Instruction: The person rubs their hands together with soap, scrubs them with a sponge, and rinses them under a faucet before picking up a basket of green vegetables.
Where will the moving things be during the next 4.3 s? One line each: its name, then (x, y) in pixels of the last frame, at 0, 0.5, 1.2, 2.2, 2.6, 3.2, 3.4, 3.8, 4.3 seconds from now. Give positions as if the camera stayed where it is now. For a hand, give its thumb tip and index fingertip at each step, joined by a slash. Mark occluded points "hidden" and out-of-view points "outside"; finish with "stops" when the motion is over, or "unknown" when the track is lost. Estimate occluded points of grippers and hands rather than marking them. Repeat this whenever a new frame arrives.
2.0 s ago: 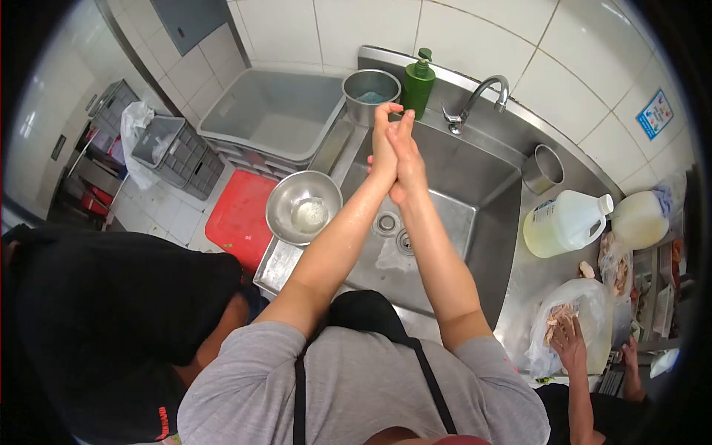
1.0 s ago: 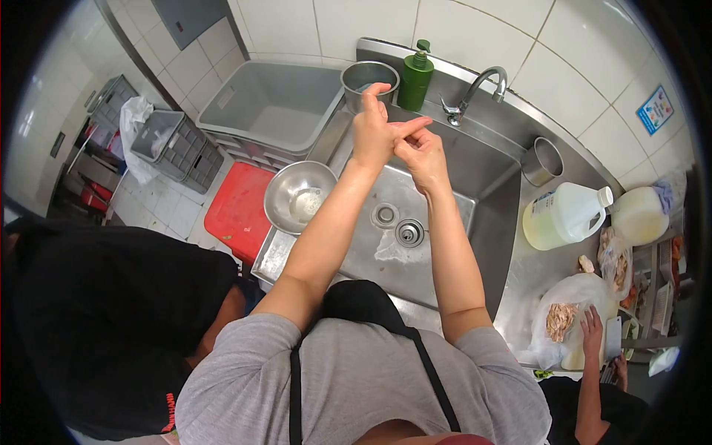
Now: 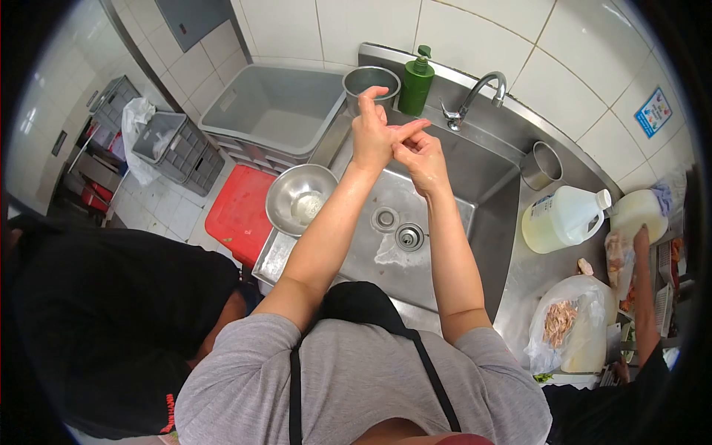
left hand: (424, 122)/(382, 93) (422, 122)/(388, 93) (389, 134)/(389, 101) (405, 142)/(399, 110) (388, 131)/(385, 96) (321, 90)/(338, 73) (352, 102)/(378, 78) (410, 118)/(395, 99) (388, 98)/(395, 120)
right hand: (393, 147)/(388, 135) (397, 118)/(396, 113) (361, 155)/(377, 117) (344, 175)/(363, 132) (342, 160)/(349, 117) (321, 145)/(340, 101) (365, 86)/(371, 64) (374, 115)/(381, 89) (378, 154)/(383, 149)

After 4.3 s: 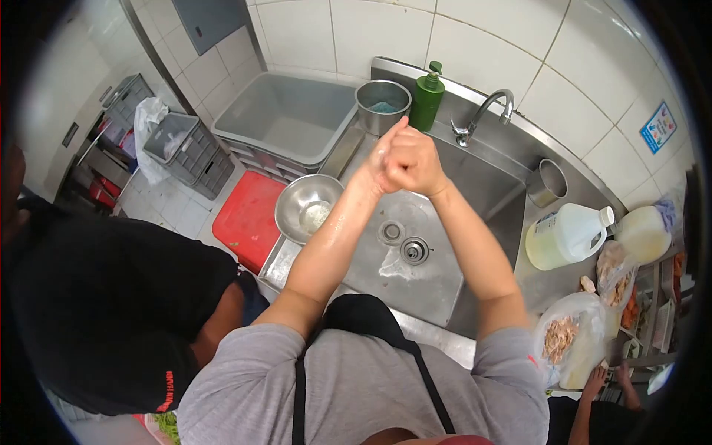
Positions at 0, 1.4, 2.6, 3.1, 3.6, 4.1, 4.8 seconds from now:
left hand: (399, 114)/(404, 135) (360, 104)/(376, 123) (360, 136)/(369, 116) (336, 108)/(353, 108) (291, 91)/(317, 75) (320, 108)/(346, 87) (367, 105)/(364, 138)
right hand: (387, 168)/(392, 163) (367, 167)/(367, 131) (350, 144)/(342, 108) (349, 149)/(336, 111) (308, 104)/(314, 75) (316, 136)/(325, 99) (363, 150)/(370, 137)

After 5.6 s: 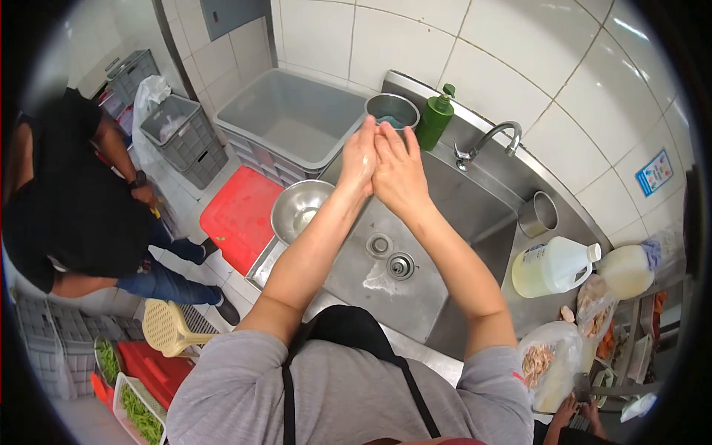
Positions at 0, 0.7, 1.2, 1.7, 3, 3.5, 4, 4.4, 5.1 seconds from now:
left hand: (374, 118)/(392, 131) (391, 121)/(381, 155) (388, 139)/(394, 140) (413, 149)/(411, 150) (394, 152)/(397, 157) (395, 152)/(400, 158) (297, 208)/(294, 203) (301, 215)/(301, 213) (303, 223)/(301, 214)
right hand: (372, 163)/(363, 136) (384, 155)/(387, 136) (406, 147)/(405, 139) (409, 147)/(408, 141) (401, 157)/(400, 152) (406, 154)/(403, 153) (315, 212)/(314, 207) stops

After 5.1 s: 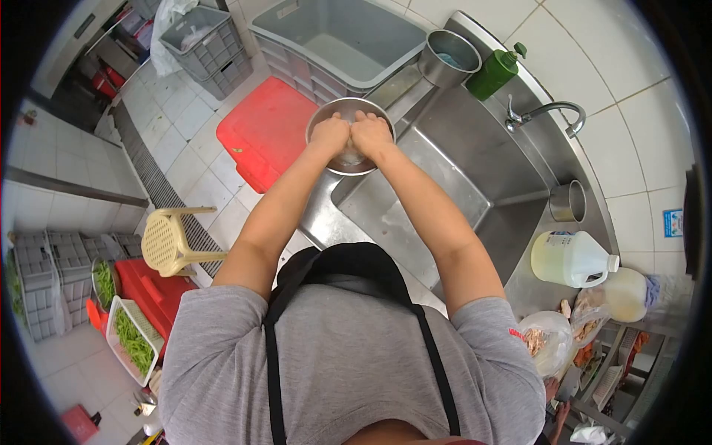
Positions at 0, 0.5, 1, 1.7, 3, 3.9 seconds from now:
left hand: (340, 143)/(340, 133) (341, 137)/(338, 134) (339, 140)/(339, 136) (339, 138)/(338, 133) (462, 142)/(462, 157) (523, 233)/(512, 217)
right hand: (360, 138)/(358, 133) (356, 136)/(357, 133) (359, 137)/(359, 135) (354, 138)/(356, 135) (450, 161)/(450, 150) (500, 208)/(498, 219)

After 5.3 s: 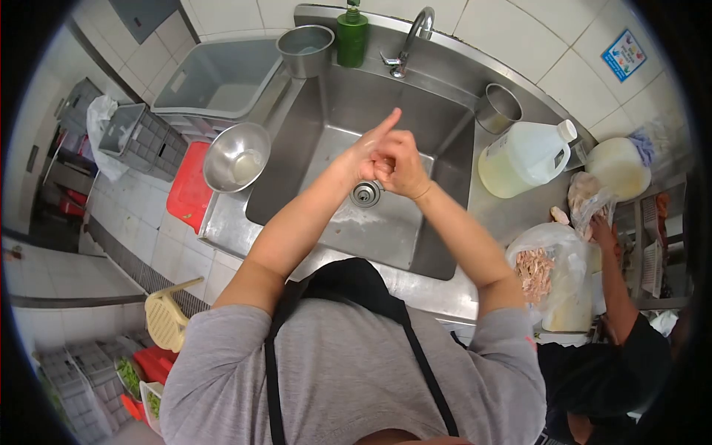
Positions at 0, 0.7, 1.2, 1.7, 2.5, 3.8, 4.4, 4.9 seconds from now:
left hand: (397, 117)/(401, 145) (383, 124)/(388, 136) (387, 114)/(404, 128) (387, 122)/(399, 141) (374, 107)/(394, 120) (363, 87)/(391, 122) (364, 108)/(378, 103) (401, 123)/(402, 150)
right hand: (374, 168)/(369, 157) (367, 160)/(372, 157) (394, 128)/(392, 126) (385, 133)/(382, 130) (375, 135)/(379, 134) (447, 143)/(367, 108) (379, 124)/(411, 144) (389, 126)/(402, 121)

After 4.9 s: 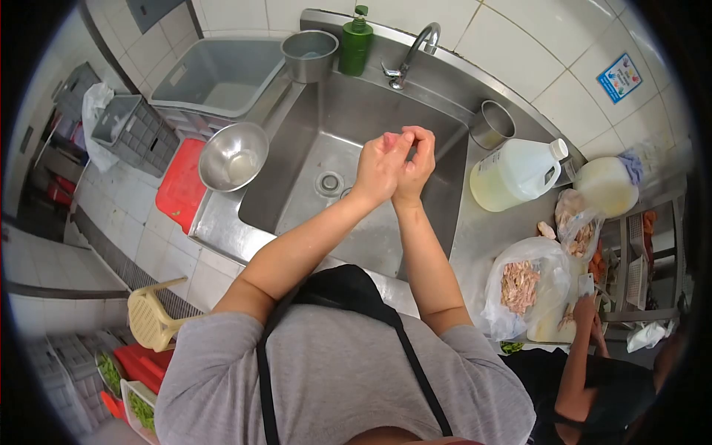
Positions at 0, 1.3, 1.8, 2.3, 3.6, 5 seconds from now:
left hand: (406, 134)/(404, 160) (356, 90)/(393, 111) (399, 130)/(412, 142) (378, 107)/(379, 133) (395, 103)/(399, 120) (416, 119)/(417, 124)
right hand: (393, 136)/(406, 132) (374, 120)/(381, 126) (395, 113)/(401, 127) (393, 142)/(382, 124) (390, 146)/(392, 144) (441, 126)/(450, 124)

